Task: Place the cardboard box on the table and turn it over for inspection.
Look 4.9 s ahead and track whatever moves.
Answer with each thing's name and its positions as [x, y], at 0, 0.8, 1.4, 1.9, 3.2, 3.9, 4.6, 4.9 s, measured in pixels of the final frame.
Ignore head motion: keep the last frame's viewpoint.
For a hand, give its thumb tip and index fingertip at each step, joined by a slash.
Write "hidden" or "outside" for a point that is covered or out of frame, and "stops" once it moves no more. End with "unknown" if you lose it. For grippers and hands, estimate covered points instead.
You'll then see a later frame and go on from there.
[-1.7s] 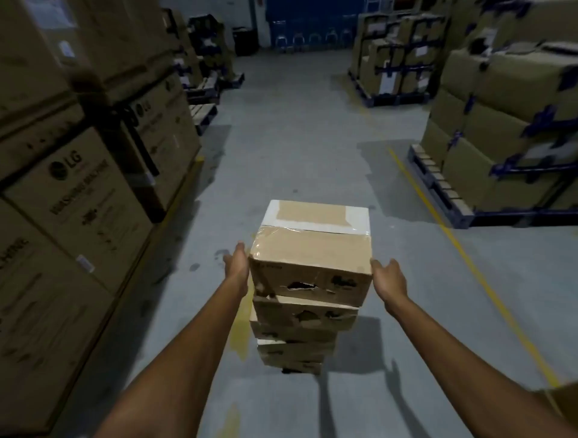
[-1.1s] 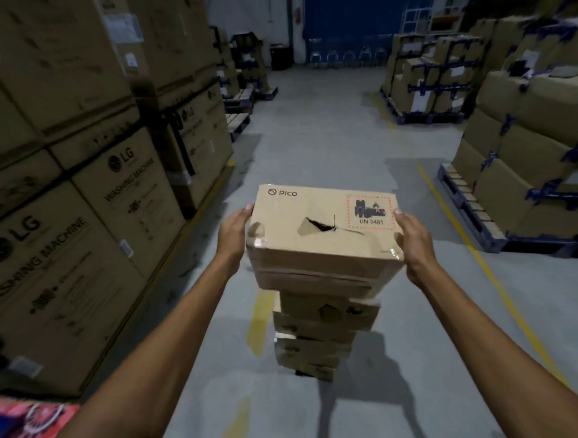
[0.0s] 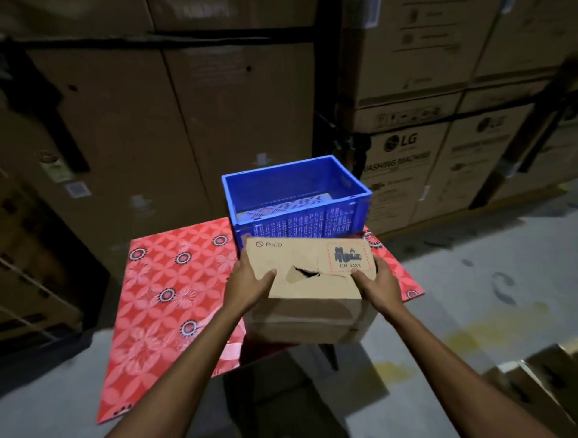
PICO cardboard box with a slit tear: [309, 287] [304, 290] [321, 276] [325, 278] [329, 276] [331, 271] [338, 255] [337, 258]
left hand: [276, 272]/[253, 254] [296, 273]/[253, 243] [294, 242]/[257, 233] [289, 294]/[273, 278] [317, 240]/[280, 227] [315, 235]/[280, 220] [306, 243]/[285, 236] [307, 248]/[293, 227]
right hand: [354, 273]/[364, 257] [308, 273]/[351, 245] [363, 256]/[390, 241] [359, 295]/[381, 295] [341, 244]/[379, 239] [358, 236]/[391, 237] [374, 268]/[399, 281] [368, 268]/[397, 274]

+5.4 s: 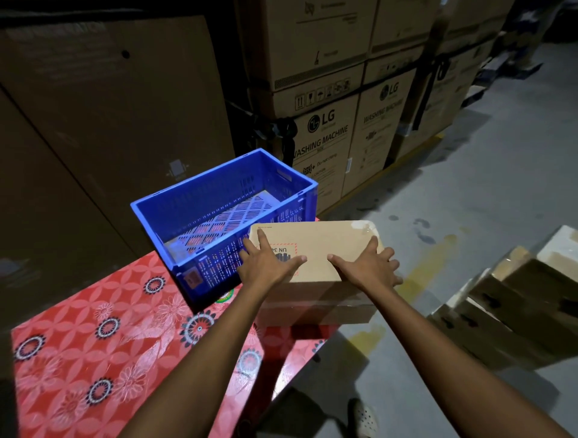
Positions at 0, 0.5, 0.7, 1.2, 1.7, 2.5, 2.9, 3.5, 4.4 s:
PICO cardboard box with a slit tear: [316, 271] [316, 272] [317, 269] [320, 272] [324, 287] [324, 283] stops
left hand: [303, 258]/[257, 230] [298, 232]/[256, 214] [304, 230]/[261, 216] [292, 236]/[260, 223] [280, 238]/[264, 244] [301, 292]/[264, 262] [311, 283]/[262, 259] [314, 245]/[269, 228] [311, 243]/[265, 235]
right hand: [330, 255]/[375, 241] [327, 232]/[367, 217] [322, 234]/[364, 214] [344, 240]/[374, 224] [365, 251]/[388, 251] [348, 295]/[373, 296] [338, 285]/[380, 273] [337, 254]/[373, 241] [347, 244]/[379, 241]

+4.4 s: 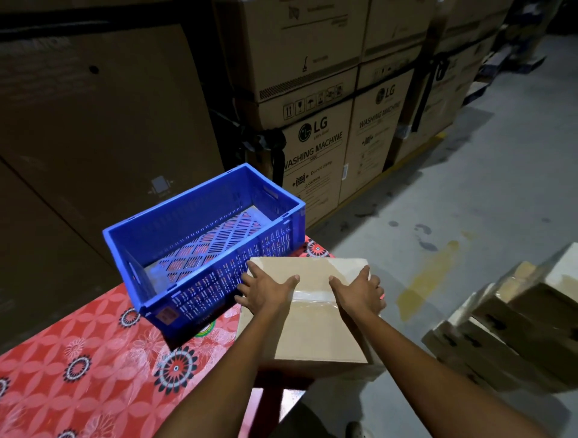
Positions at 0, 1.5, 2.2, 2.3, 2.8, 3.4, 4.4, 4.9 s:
PICO cardboard box with a slit tear: [312, 316] [305, 323] [308, 294] [317, 283] [306, 317] [321, 307] [323, 298] [327, 301]
left hand: [295, 274]/[246, 265] [273, 303]/[224, 284] [272, 290]/[228, 278] [269, 289]/[235, 286] [255, 266]/[252, 256] [308, 294]/[309, 283] [313, 244]/[310, 245] [318, 231]/[320, 239]
right hand: [334, 275]/[370, 269] [347, 309]/[385, 304] [351, 269]/[382, 254] [350, 246]/[374, 231] [316, 292]/[319, 286] [344, 293]/[351, 270] [335, 243]/[349, 241] [352, 234]/[358, 241]

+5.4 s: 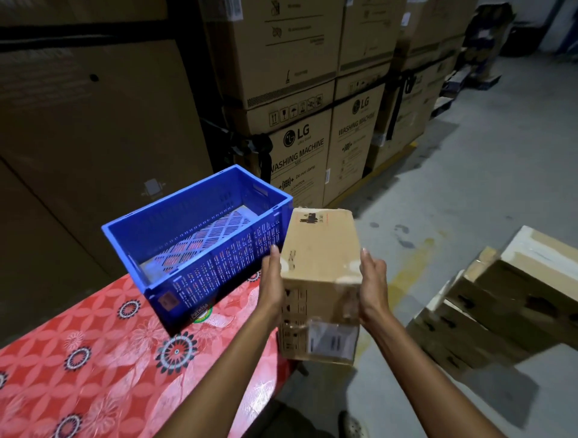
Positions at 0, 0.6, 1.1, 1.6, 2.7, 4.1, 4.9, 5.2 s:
PICO cardboard box with a slit tear: [321, 282] [325, 286] [328, 263] [318, 270] [317, 276] [332, 264] [276, 121] [249, 116]
left hand: [276, 245]/[286, 254] [289, 239]/[306, 243] [287, 209]/[312, 221] [272, 238]/[290, 246] [302, 264]/[293, 234] [309, 209]/[304, 214] [237, 147]/[233, 122] [208, 130]/[199, 122]
right hand: [366, 251]/[359, 265] [344, 244]/[345, 253] [364, 203]/[345, 224] [370, 242]/[352, 257] [328, 263]/[335, 239] [349, 211]/[358, 213] [312, 101]/[298, 116] [263, 107]/[260, 118]

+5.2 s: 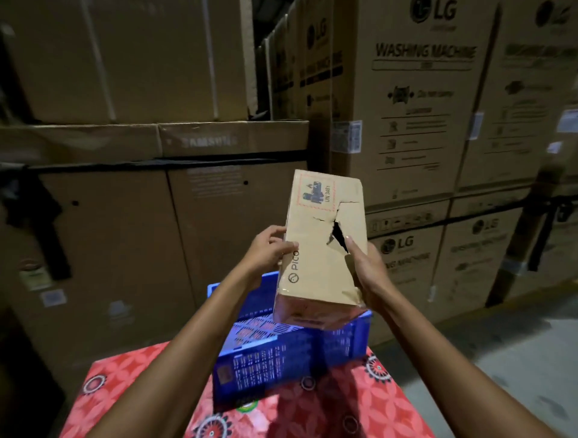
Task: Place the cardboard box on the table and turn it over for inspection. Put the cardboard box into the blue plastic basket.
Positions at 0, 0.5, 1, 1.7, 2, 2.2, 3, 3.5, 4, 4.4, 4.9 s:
PICO cardboard box with a slit tear: [322, 248] [266, 259] [253, 269] [241, 275] [241, 301] [237, 306] stops
left hand: [294, 246]/[291, 238] [220, 233]/[252, 241] [204, 241]/[225, 254] [195, 260]/[210, 263] [200, 286]/[221, 302] [198, 292]/[216, 301] [258, 278]/[244, 266] [401, 262]/[387, 244] outside outside outside
right hand: [344, 236]/[343, 241] [308, 223]/[289, 241] [291, 238]/[275, 260] [275, 244]/[261, 260] [273, 276]/[261, 301] [263, 281]/[256, 299] [270, 280]/[276, 265] [425, 280]/[433, 263] outside outside outside

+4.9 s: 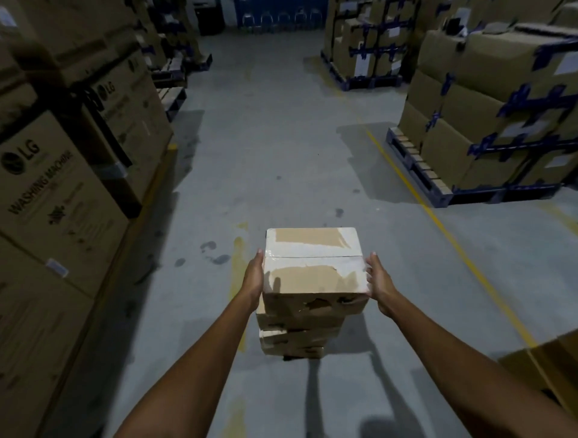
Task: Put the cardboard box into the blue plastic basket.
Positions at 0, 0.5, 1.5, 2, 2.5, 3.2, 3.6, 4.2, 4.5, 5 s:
PICO cardboard box with a star-shaped hole: [315, 269] [313, 268] outside outside outside outside outside outside outside outside
left hand: [261, 253]/[269, 258] [237, 243]/[250, 250] unknown
right hand: [372, 253]/[359, 264] [369, 230]/[356, 244] outside outside outside outside outside outside outside outside

